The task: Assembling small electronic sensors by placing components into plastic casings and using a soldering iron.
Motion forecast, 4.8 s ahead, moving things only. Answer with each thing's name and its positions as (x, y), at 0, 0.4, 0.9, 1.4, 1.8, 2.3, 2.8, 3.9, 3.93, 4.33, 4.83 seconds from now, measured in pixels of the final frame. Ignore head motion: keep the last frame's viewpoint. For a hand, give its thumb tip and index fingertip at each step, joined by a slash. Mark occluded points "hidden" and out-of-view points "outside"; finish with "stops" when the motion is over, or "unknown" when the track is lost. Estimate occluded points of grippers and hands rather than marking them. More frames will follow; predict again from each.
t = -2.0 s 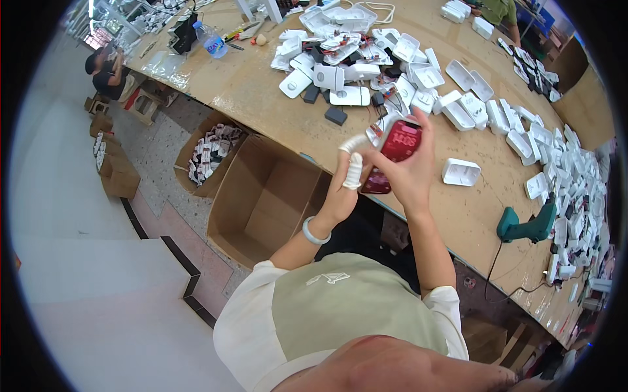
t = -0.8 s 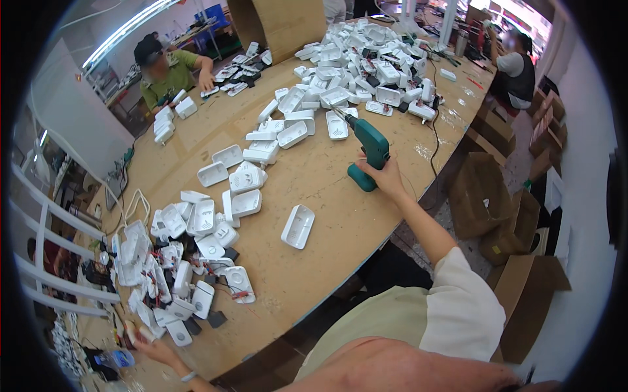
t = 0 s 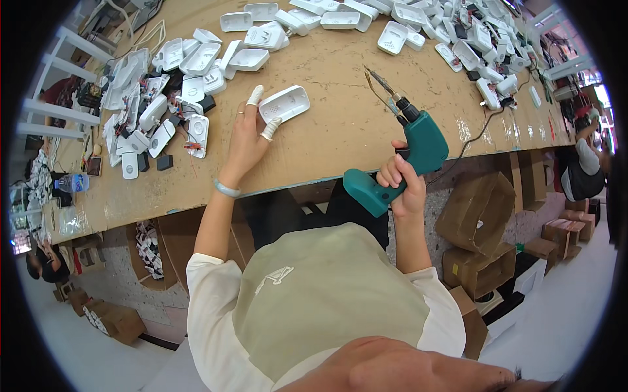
green soldering gun: (423, 144) (407, 141) (381, 154) (393, 155) (389, 164) (448, 99) (426, 74) (446, 150) (449, 156) (412, 147) (405, 165)
green soldering gun base: (365, 192) (355, 190) (343, 196) (360, 195) (365, 210) (363, 139) (357, 97) (114, 173) (116, 167) (103, 180) (103, 180)
white sensor cover with wired battery: (197, 136) (197, 136) (198, 132) (278, 153) (272, 149) (265, 142) stops
left hand: (275, 121)/(263, 95) (175, 175)/(169, 162) (196, 154)/(198, 142) (283, 133)/(281, 128) (283, 115)/(282, 110) (334, 152)/(288, 106) (356, 73)/(365, 85) (102, 179)/(109, 193) (108, 179)/(109, 193) (128, 170)/(123, 166) (286, 119)/(281, 112)
right hand: (399, 156)/(392, 142) (386, 158)/(381, 139) (368, 166)/(367, 147) (373, 172)/(376, 153) (369, 185)/(371, 168) (406, 110)/(406, 90) (385, 74)/(393, 61) (422, 146)/(431, 129) (422, 146)/(430, 129) (387, 157)/(397, 140) (375, 174)/(381, 157)

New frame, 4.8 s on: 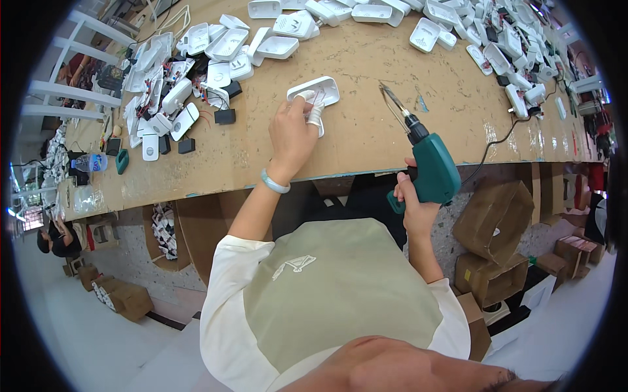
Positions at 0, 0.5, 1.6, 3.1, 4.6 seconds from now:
green soldering gun: (435, 169) (417, 167) (381, 155) (381, 155) (405, 166)
white plastic casing: (314, 94) (314, 94) (323, 106) stops
left hand: (316, 109)/(311, 103) (308, 104)/(311, 96) (313, 121)/(324, 105) stops
right hand: (401, 174)/(409, 157) (386, 176)/(390, 159) (372, 169)/(377, 160) (371, 169)/(377, 157) (384, 177)/(385, 176)

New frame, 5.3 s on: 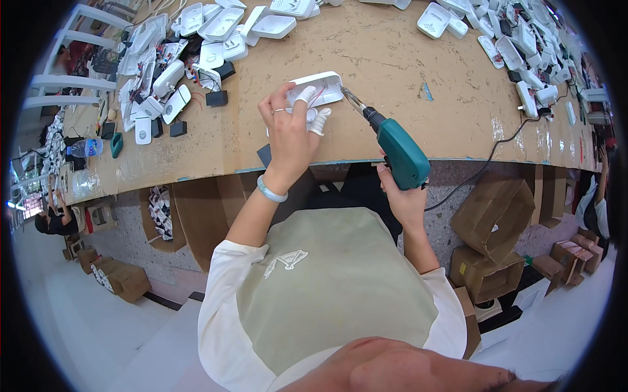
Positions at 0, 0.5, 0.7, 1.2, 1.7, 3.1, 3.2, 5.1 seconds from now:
green soldering gun: (402, 154) (395, 150) (394, 149) (378, 136) (377, 136) (376, 136) (376, 136) (426, 129)
white plastic casing: (317, 90) (317, 90) (317, 90) (318, 89) (318, 89) (318, 89) (318, 89) (248, 215)
left hand: (321, 111)/(315, 99) (315, 106)/(316, 102) (314, 100)/(313, 98) (311, 101)/(314, 89) (308, 104)/(314, 90) unknown
right hand: (380, 165)/(381, 164) (377, 163)/(378, 158) (376, 161)/(378, 156) (369, 153)/(374, 143) (368, 153)/(373, 142) (369, 152)/(376, 143) (369, 152)/(376, 145) (388, 148)/(399, 124)

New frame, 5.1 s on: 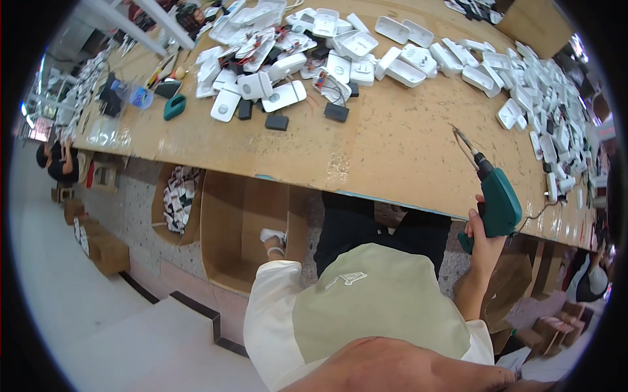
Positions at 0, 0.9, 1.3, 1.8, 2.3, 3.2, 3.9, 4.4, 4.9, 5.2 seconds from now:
green soldering gun: (499, 202) (502, 215) (522, 214) (541, 250) (534, 237) (522, 227) (519, 220) (512, 219) (511, 221) (486, 236)
white sensor cover with wired battery: (333, 89) (361, 128) (346, 125) (346, 125) (346, 125) (346, 125) (352, 124) (345, 169) stops
white plastic casing: hidden hidden hidden hidden (452, 103) (428, 141) (430, 160) stops
white plastic casing: hidden hidden hidden hidden (464, 101) (434, 126) stops
bunch of white plastic casings: (473, 67) (473, 67) (473, 67) (500, 80) (449, 57) (432, 78) stops
left hand: (274, 230)/(275, 230) (351, 132)/(362, 118) (426, 53)/(428, 34) (511, 96)/(517, 85) (446, 96)/(456, 88) (410, 129)/(418, 109) (360, 120)/(348, 110) (339, 151)/(336, 147) (346, 151)/(334, 139) (367, 171)/(367, 158)
right hand: (471, 210)/(481, 194) (479, 218)/(489, 206) (501, 213)/(511, 203) (526, 235)/(533, 233) (516, 225)/(523, 219) (497, 222)/(503, 210) (493, 216)/(500, 204) (486, 217)/(493, 205) (483, 223)/(491, 209) (462, 235)/(469, 225)

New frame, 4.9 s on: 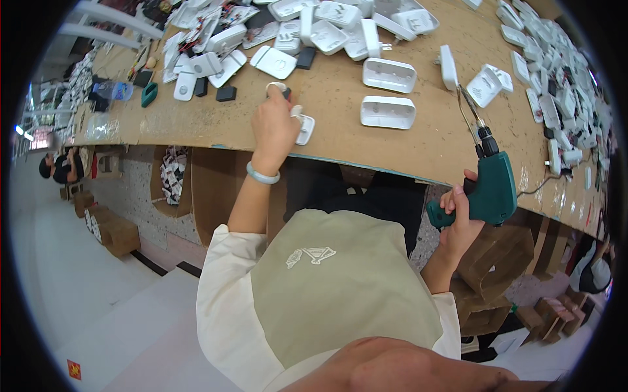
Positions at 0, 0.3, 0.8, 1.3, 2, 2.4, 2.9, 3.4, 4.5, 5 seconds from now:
green soldering gun: (494, 188) (463, 204) (418, 188) (411, 179) (409, 178) (409, 177) (420, 184) (429, 194) (421, 178) (413, 170)
white sensor cover with wired battery: (297, 128) (295, 124) (318, 134) stops
left hand: (297, 108)/(283, 97) (316, 127)/(315, 113) (364, 120)/(363, 114) (364, 120)/(361, 115) (364, 119)/(361, 113) (364, 117)/(362, 112) (364, 118)/(362, 113) (361, 119)/(359, 113) (368, 110)/(368, 104) (362, 111)/(363, 106)
right hand: (457, 187)/(469, 170) (433, 200)/(443, 188) (406, 192)/(413, 181) (402, 189)/(409, 177) (402, 189)/(408, 179) (401, 190)/(409, 182) (407, 191)/(413, 184) (413, 198)/(417, 195) (406, 184)/(413, 176) (402, 179)/(409, 169)

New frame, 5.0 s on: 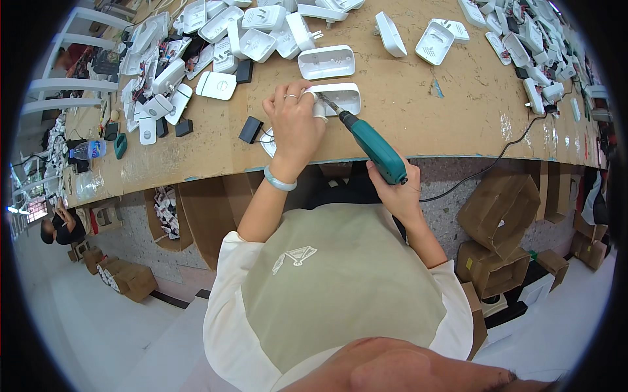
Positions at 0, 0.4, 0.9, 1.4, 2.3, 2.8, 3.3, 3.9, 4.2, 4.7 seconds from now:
green soldering gun: (379, 152) (377, 152) (375, 152) (376, 151) (438, 169) (443, 159) (439, 156) (445, 146) (463, 146) (462, 151)
white sensor cover with wired battery: (271, 143) (271, 143) (271, 143) (271, 143) (271, 143) (204, 236) (240, 217) (267, 202) hidden hidden
white plastic casing: (332, 100) (332, 100) (332, 100) (332, 100) (331, 100) (179, 211) (263, 206) (277, 193) (272, 198) hidden
white plastic casing: (327, 63) (327, 63) (327, 63) (327, 63) (327, 63) (327, 63) (327, 63) (327, 63) (327, 63) (339, 67)
left hand: (313, 107)/(312, 102) (312, 107)/(312, 101) (312, 107)/(312, 101) (313, 108)/(313, 100) (311, 112)/(310, 104) (185, 219)/(188, 211) (267, 215)/(266, 216) (287, 205)/(284, 204) (272, 202)/(268, 200) (322, 68)/(325, 58)
right hand: (370, 164)/(375, 152) (370, 163)/(375, 153) (370, 167)/(376, 156) (370, 164)/(375, 152) (403, 176)/(411, 156) (405, 166)/(414, 146) (398, 166)/(408, 143) (403, 155)/(416, 132) (420, 151)/(434, 129) (422, 156)/(434, 136)

